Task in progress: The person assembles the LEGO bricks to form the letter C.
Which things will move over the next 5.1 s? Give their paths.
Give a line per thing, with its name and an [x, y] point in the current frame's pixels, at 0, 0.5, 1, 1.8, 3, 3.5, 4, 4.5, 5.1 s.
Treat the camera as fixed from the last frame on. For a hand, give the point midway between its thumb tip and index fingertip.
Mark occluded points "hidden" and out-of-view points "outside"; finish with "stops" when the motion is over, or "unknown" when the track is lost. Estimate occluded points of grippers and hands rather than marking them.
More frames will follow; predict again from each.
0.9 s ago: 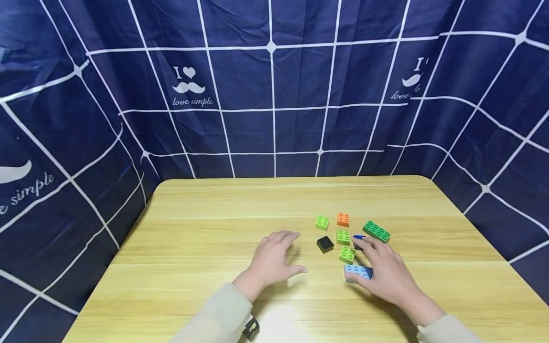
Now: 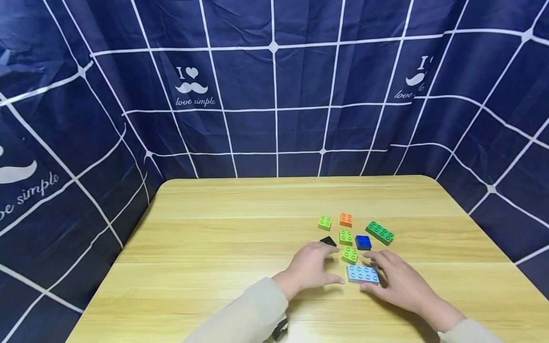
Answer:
light blue long brick: [363, 274] [363, 274] [363, 276] [339, 271] [286, 259] stops
left hand: [351, 267] [362, 276] [362, 277] [338, 274] [286, 265] stops
right hand: [371, 273] [374, 277] [375, 279] [351, 275] [299, 264] [297, 265] [297, 265] [323, 248] [358, 252]

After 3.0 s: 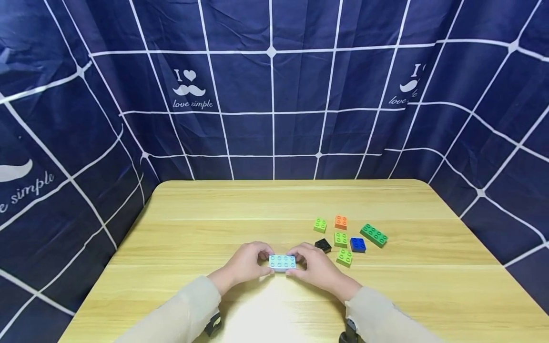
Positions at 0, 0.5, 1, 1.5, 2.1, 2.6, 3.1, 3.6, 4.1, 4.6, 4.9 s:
lime green square brick: [345, 257] [345, 257] [345, 257] [345, 257] [345, 257] [345, 257] [340, 255] [316, 254] [287, 255] [270, 259] [267, 259]
right hand: [294, 267] [293, 268] [293, 267] [319, 251] [352, 255] [355, 258] [352, 259] [327, 258] [297, 259] [280, 262] [277, 263]

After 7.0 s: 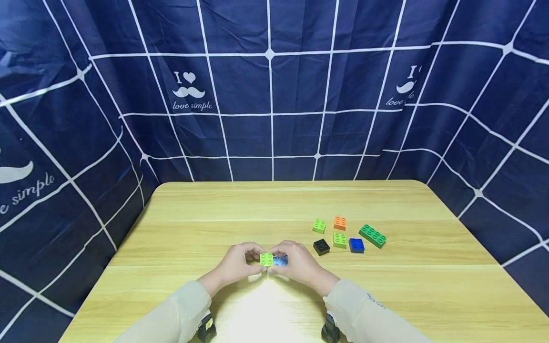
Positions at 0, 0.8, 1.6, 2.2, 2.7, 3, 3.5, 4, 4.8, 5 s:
black square brick: [321, 247] [321, 247] [319, 247] [306, 250] [296, 257] [293, 259] stops
right hand: [275, 264] [323, 242] [326, 251] [312, 253] [302, 259] [299, 262] [299, 264] [301, 261] [355, 243] [361, 244]

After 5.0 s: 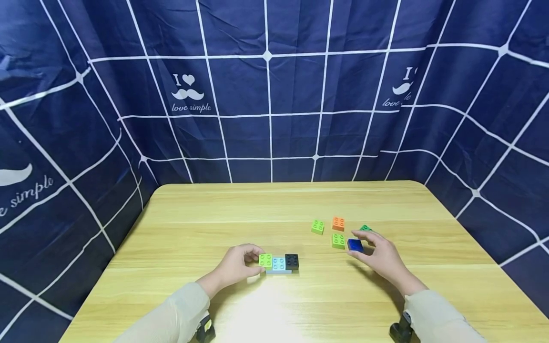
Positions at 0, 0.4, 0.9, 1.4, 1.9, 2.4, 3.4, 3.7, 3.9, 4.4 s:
dark blue square brick: [355, 246] [355, 246] [354, 245] [355, 242] [330, 243] [303, 244] [266, 252] stops
right hand: [360, 244] [362, 244] [363, 246] [362, 243] [339, 245] [310, 247] [273, 257] stops

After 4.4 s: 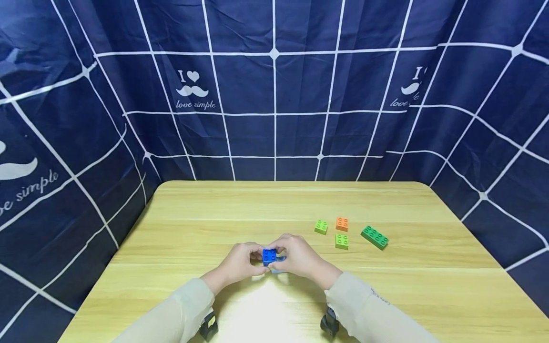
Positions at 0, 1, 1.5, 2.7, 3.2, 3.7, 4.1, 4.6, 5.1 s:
lime green square brick: [341, 241] [341, 241] [341, 241] [341, 241] [341, 241] [341, 241] [341, 241] [325, 234] [298, 237]
right hand: [275, 260] [278, 263] [279, 263] [313, 241] [343, 236] [351, 239] [350, 242] [334, 237] [306, 241]

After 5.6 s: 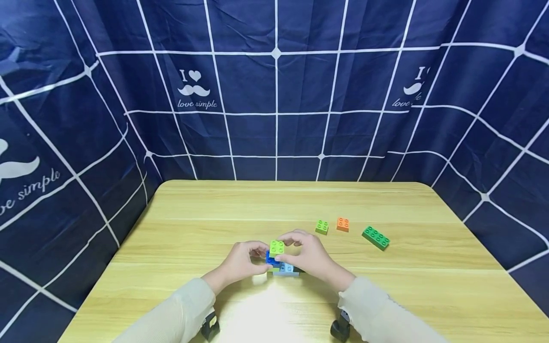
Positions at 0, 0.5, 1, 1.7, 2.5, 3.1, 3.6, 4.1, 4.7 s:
lime green square brick: [322, 227] [322, 227] [322, 227] [322, 227] [322, 227] [322, 227] [317, 230] [300, 228] [276, 244]
right hand: [284, 251] [280, 257] [280, 259] [280, 259] [319, 223] [331, 225] [324, 231] [307, 230] [283, 246]

